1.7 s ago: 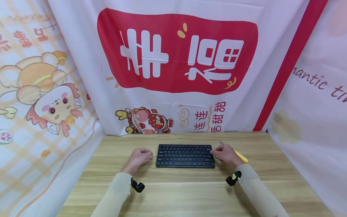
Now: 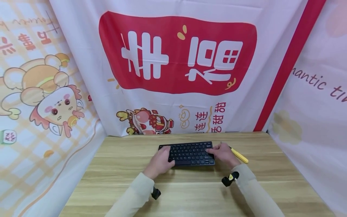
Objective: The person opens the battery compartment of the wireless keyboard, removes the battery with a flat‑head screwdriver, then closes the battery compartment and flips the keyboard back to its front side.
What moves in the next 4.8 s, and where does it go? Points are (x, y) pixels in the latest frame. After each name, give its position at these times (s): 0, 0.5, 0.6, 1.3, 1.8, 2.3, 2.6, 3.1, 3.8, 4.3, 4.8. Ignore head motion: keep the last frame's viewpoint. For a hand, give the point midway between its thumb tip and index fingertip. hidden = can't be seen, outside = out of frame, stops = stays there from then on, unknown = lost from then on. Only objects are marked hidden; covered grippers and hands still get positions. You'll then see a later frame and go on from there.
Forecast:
black wireless keyboard: (186, 154) (184, 153) (184, 154) (183, 152) (178, 144) (170, 134) (168, 140) (172, 144) (185, 148) (188, 160) (189, 163)
black battery cover: hidden hidden hidden hidden hidden hidden (191, 146) (198, 144) (207, 137) (207, 149) (207, 153)
left hand: (170, 153) (187, 154) (188, 155) (190, 152) (181, 140) (167, 127) (161, 132) (158, 138) (156, 146) (158, 161) (159, 164)
right hand: (206, 152) (206, 150) (205, 150) (204, 146) (202, 132) (199, 145) (193, 155) (195, 152) (208, 145) (210, 158) (211, 162)

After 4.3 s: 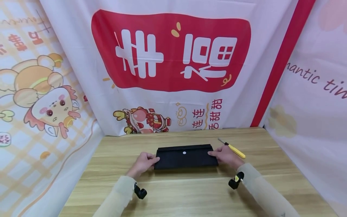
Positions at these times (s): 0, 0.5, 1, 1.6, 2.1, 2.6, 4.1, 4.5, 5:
left hand: (156, 160) (157, 162) (157, 163) (155, 157) (158, 152) stops
right hand: (207, 154) (208, 159) (209, 159) (208, 151) (202, 151) (200, 151) (201, 150) stops

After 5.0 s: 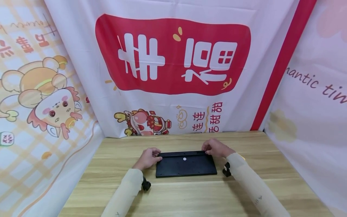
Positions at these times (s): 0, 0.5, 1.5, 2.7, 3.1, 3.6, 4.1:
yellow-handled screwdriver: hidden hidden hidden (229, 150) (230, 150) (230, 143) (225, 140)
black battery cover: (203, 153) (207, 144) (210, 147) stops
right hand: (201, 151) (207, 145) (210, 147) (229, 154) (228, 153) (228, 145) (224, 142)

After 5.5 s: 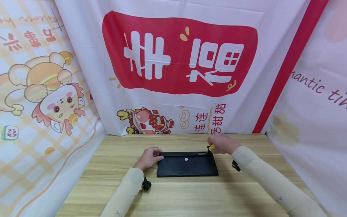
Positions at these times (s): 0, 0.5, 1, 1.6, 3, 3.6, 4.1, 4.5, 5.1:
yellow-handled screwdriver: (212, 147) (214, 144) (218, 148) (223, 151) (238, 150) (237, 153) (237, 153) (238, 154) (240, 156)
right hand: (210, 149) (210, 148) (217, 148) (220, 151) (234, 151) (234, 155) (233, 154) (220, 149) (201, 152)

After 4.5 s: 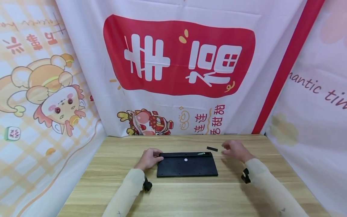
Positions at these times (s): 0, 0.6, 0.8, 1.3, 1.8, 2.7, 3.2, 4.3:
small green battery: (201, 154) (201, 154) (201, 154) (201, 154) (201, 154) (196, 143) (194, 146) (195, 146)
right hand: (219, 149) (201, 153) (200, 155) (200, 155) (202, 153) (196, 144) (195, 147) (207, 141)

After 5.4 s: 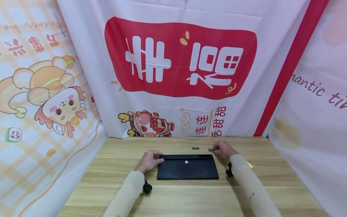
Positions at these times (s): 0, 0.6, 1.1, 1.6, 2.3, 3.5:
black battery cover: (212, 151) (213, 149) (207, 151) (204, 155) stops
right hand: (210, 151) (211, 149) (205, 150) (202, 154) (201, 155) (202, 157)

